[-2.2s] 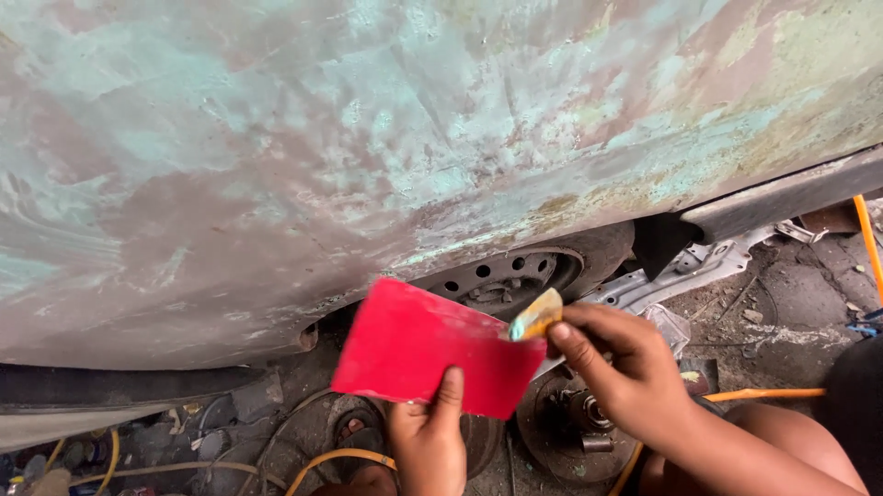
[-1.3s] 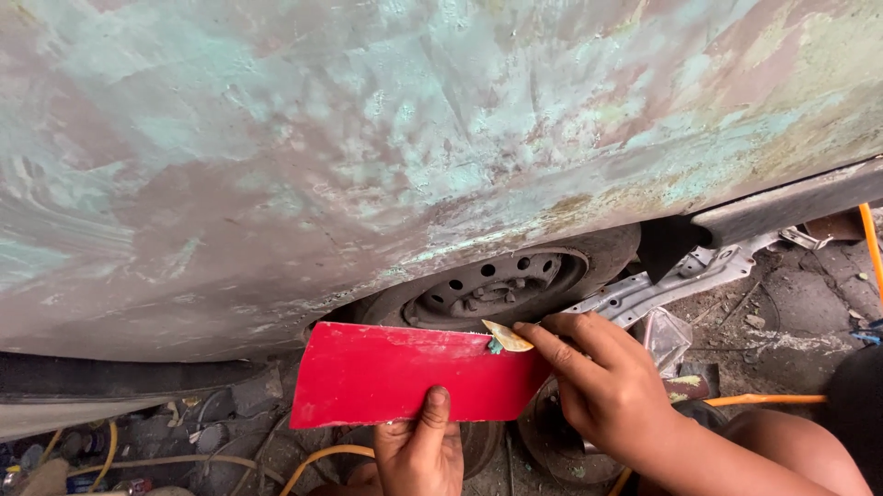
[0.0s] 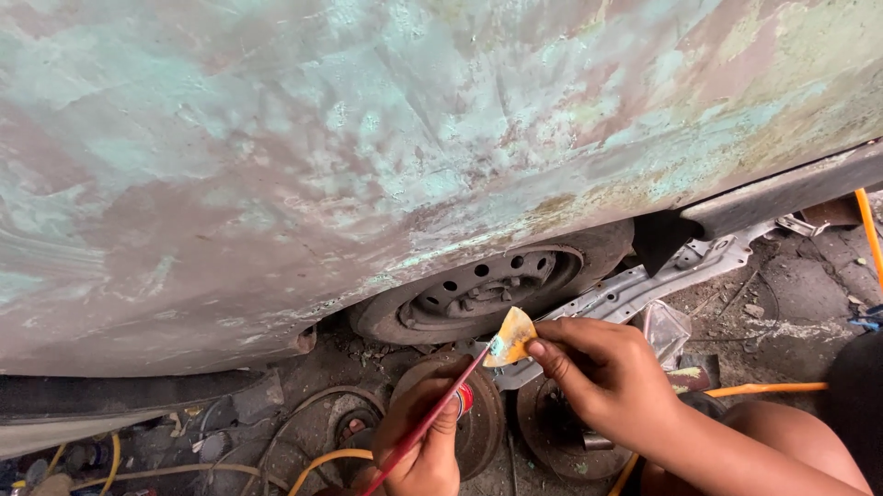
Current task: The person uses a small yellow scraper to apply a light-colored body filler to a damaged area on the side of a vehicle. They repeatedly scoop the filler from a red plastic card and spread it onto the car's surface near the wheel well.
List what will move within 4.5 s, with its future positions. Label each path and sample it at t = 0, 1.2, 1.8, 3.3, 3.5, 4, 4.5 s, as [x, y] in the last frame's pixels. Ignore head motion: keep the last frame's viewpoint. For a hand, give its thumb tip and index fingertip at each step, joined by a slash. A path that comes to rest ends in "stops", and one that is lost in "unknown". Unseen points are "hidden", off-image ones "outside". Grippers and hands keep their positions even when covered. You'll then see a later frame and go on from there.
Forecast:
red plastic card: [432, 416] [416, 378] [392, 397] [419, 373] [409, 378] [406, 403] [425, 357]
small yellow scraper: [513, 338] [499, 333] [522, 327] [500, 332] [525, 300] [518, 331] [522, 331]
left hand: [452, 397]/[454, 385] [435, 394]/[411, 361] [428, 397]/[404, 379] [441, 392]/[417, 358] [433, 391]/[409, 365] [443, 398]/[430, 384] [449, 379]/[439, 362]
right hand: [533, 350]/[524, 337] [555, 341]/[514, 323] [546, 339]/[539, 334] [558, 342]/[516, 320] [560, 322]/[542, 297] [540, 345]/[529, 333] [543, 345]/[526, 335]

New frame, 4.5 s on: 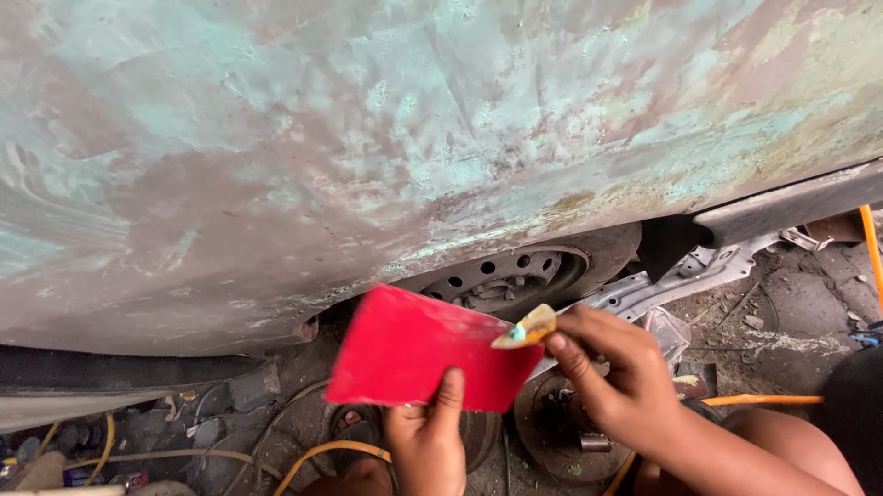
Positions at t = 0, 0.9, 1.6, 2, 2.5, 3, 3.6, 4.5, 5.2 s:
red plastic card: [430, 351] [407, 376] [419, 405] [440, 398] [420, 351] [412, 373] [423, 413] [422, 360] [414, 412]
small yellow scraper: [531, 328] [542, 299] [520, 331] [520, 344] [517, 335] [529, 307] [524, 331] [512, 331] [523, 325]
left hand: [454, 374]/[444, 357] [431, 386]/[408, 359] [454, 391]/[446, 377] [476, 385]/[474, 363] [436, 373]/[408, 338] [431, 386]/[411, 355] [454, 389]/[455, 379] [437, 380]/[416, 346] [449, 388]/[448, 376]
right hand: [553, 343]/[535, 332] [568, 318]/[554, 299] [541, 344]/[532, 336] [542, 357]/[533, 347] [563, 344]/[534, 318] [569, 326]/[544, 301] [545, 343]/[538, 342] [557, 342]/[527, 317] [549, 334]/[542, 341]

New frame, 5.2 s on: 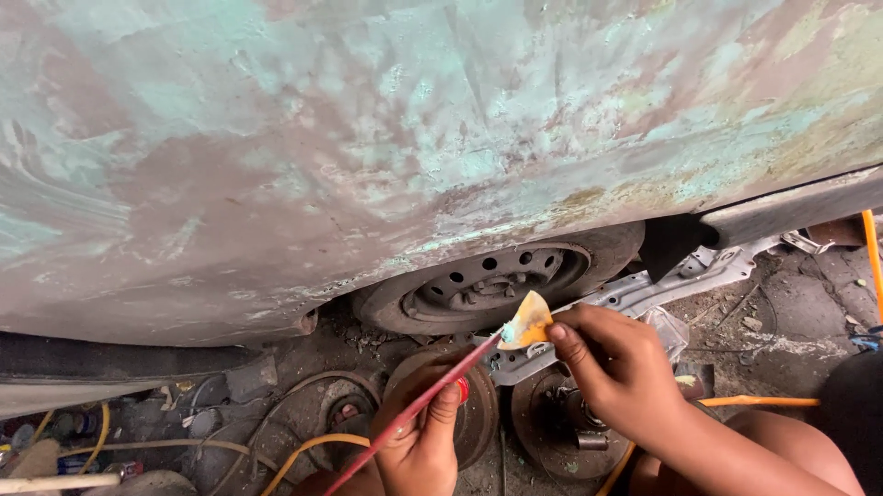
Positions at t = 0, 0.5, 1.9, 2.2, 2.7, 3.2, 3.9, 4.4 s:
red plastic card: [417, 408] [442, 351] [445, 429] [435, 374] [419, 349] [415, 357] [406, 383] [414, 383]
small yellow scraper: [528, 322] [542, 320] [531, 330] [550, 340] [515, 344] [511, 334] [548, 290] [531, 306]
left hand: [453, 385]/[451, 372] [463, 371]/[458, 356] [419, 418]/[471, 386] [462, 381]/[453, 366] [435, 371]/[408, 333] [433, 376]/[409, 341] [430, 391]/[411, 374] [442, 382]/[439, 370]
right hand: [554, 332]/[547, 339] [567, 332]/[549, 333] [554, 339]/[546, 336] [578, 349]/[567, 351] [568, 348]/[537, 322] [564, 345]/[534, 319] [592, 303]/[573, 281] [581, 323]/[548, 300]

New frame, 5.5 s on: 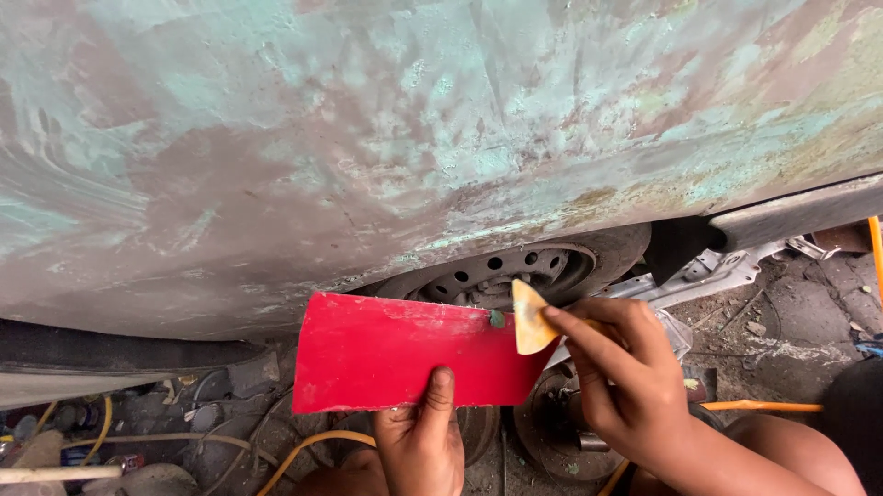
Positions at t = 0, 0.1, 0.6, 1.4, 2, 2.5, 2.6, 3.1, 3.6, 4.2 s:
red plastic card: [421, 353] [425, 350] [429, 349] [420, 353] [425, 415] [457, 417] [450, 397] [414, 347] [408, 372] [396, 384]
small yellow scraper: [533, 320] [532, 321] [543, 321] [562, 314] [537, 325] [539, 341] [541, 344] [522, 335] [520, 336] [557, 322]
left hand: [440, 376]/[410, 344] [443, 375]/[414, 347] [442, 374]/[415, 344] [443, 377]/[411, 343] [460, 387]/[463, 373] [373, 445]/[479, 379] [475, 375]/[477, 362] [432, 368]/[408, 333] [436, 381]/[417, 352] [430, 390]/[406, 372]
right hand: [575, 342]/[554, 311] [575, 342]/[554, 311] [589, 337]/[565, 311] [606, 329]/[580, 302] [554, 342]/[548, 338] [552, 360]/[544, 352] [559, 365]/[551, 356] [571, 345]/[539, 312] [576, 340]/[536, 316] [578, 342]/[568, 326]

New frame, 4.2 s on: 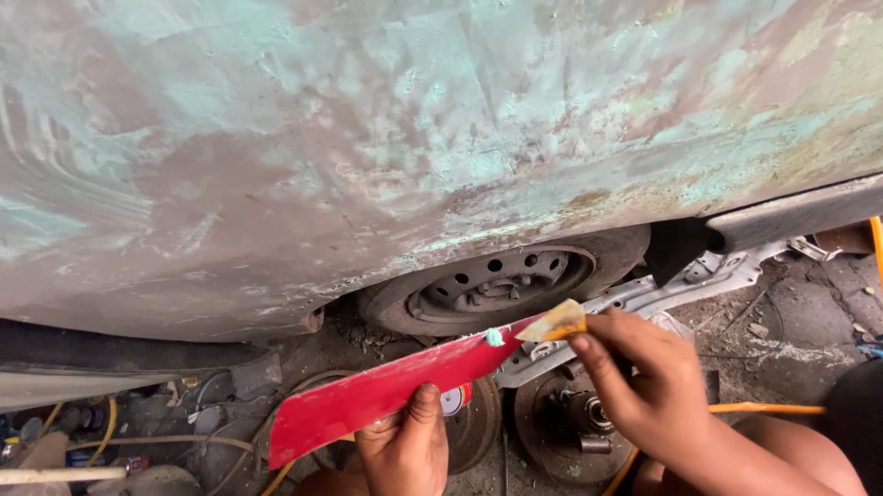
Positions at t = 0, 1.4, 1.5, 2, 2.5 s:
red plastic card: [397, 387] [429, 418] [428, 416] [424, 399] [432, 392]
small yellow scraper: [556, 324] [538, 321] [538, 321] [535, 322] [530, 324]
left hand: [431, 392]/[407, 375] [461, 388]/[467, 378] [463, 386]/[466, 375] [460, 382]/[454, 363] [463, 381]/[459, 362]
right hand: [576, 344]/[567, 328] [556, 342]/[544, 338] [555, 341]/[545, 338] [554, 342]/[546, 336] [547, 340]/[536, 337]

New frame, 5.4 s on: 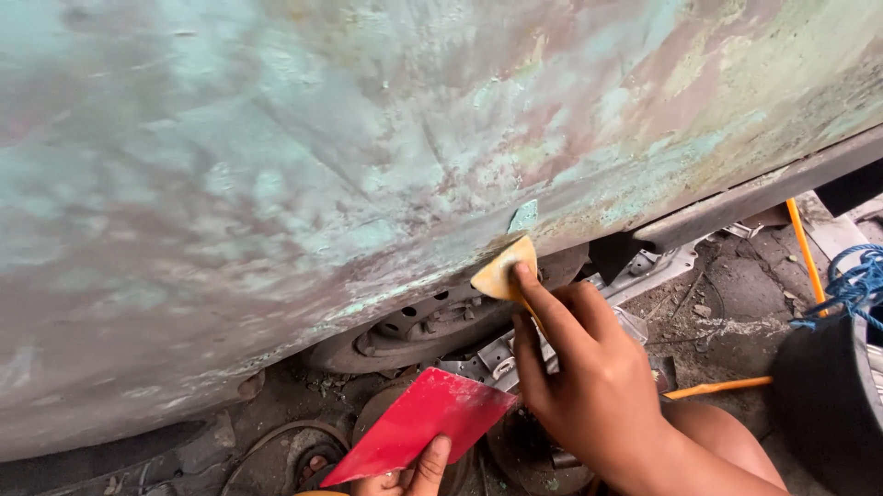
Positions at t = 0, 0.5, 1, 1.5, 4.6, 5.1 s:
small yellow scraper: [508, 273] [526, 230] [519, 246] [504, 273] [564, 238] [460, 270]
right hand: [525, 319]/[522, 267] [534, 277]/[547, 232] [529, 300]/[531, 243] [517, 324]/[522, 273] [584, 235]/[598, 229] [475, 277]/[483, 272]

